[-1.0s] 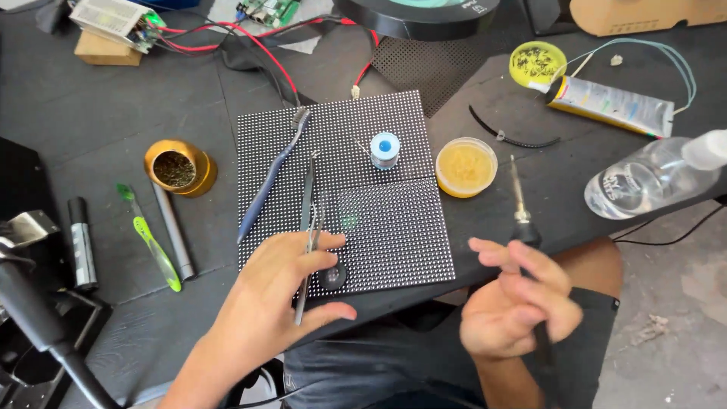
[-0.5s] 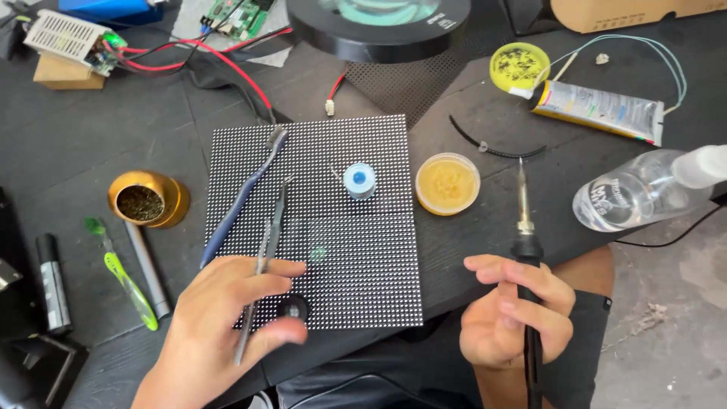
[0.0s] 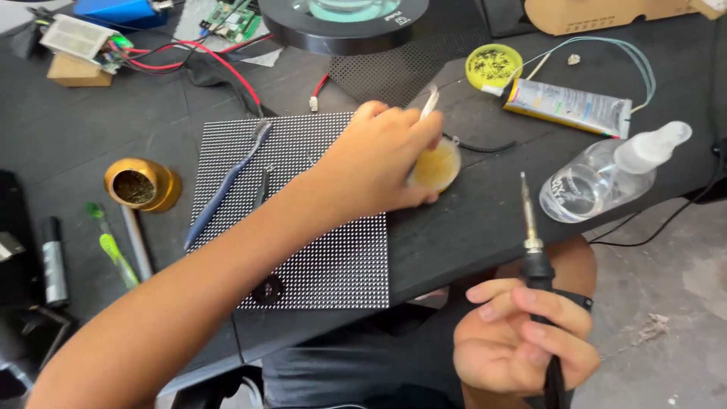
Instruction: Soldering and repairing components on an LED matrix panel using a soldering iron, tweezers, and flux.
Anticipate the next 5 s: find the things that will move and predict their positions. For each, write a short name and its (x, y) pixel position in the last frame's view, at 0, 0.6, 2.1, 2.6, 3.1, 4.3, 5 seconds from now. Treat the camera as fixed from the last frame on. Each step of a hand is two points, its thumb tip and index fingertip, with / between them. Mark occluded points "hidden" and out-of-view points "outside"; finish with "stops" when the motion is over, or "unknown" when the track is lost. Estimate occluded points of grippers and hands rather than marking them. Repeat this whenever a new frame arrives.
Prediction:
soldering iron: (537, 270) (497, 233) (463, 252) (463, 255) (463, 257) (473, 262) (464, 255)
silver tweezers: (427, 111) (234, 278) (331, 166) (326, 164) (322, 167) (291, 185) (298, 184)
round tub of yellow flux: (436, 166) (449, 139) stops
small round black loupe: (268, 290) (270, 287) (353, 183) (348, 180) (345, 181) (337, 183) (337, 183)
LED matrix panel: (291, 211) (291, 211) (291, 211) (291, 211) (289, 198) (295, 149) (295, 149)
left hand: (432, 201)/(426, 150) (262, 321)/(263, 299) (361, 178)/(353, 166) (356, 175)/(347, 166) (352, 182)/(343, 165) (317, 191)/(318, 182) (322, 184)/(311, 182)
right hand: (545, 349)/(536, 330) (512, 284)/(501, 279) (444, 281)/(472, 267) unknown

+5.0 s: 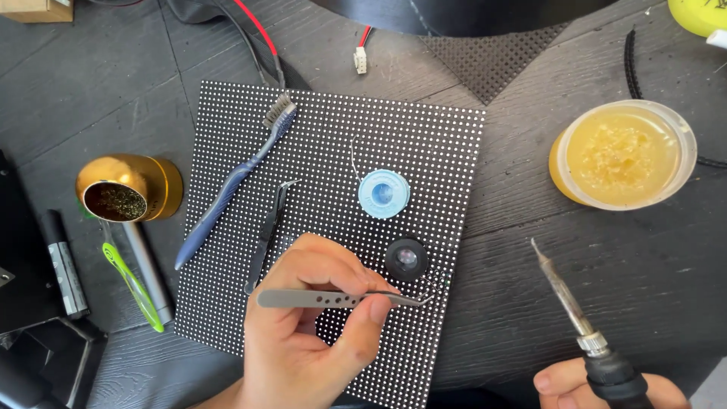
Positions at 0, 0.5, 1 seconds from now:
silver tweezers: (338, 299) (350, 302) (352, 306)
left hand: (383, 295)/(362, 294) (392, 293)/(371, 295) (396, 295)/(376, 301)

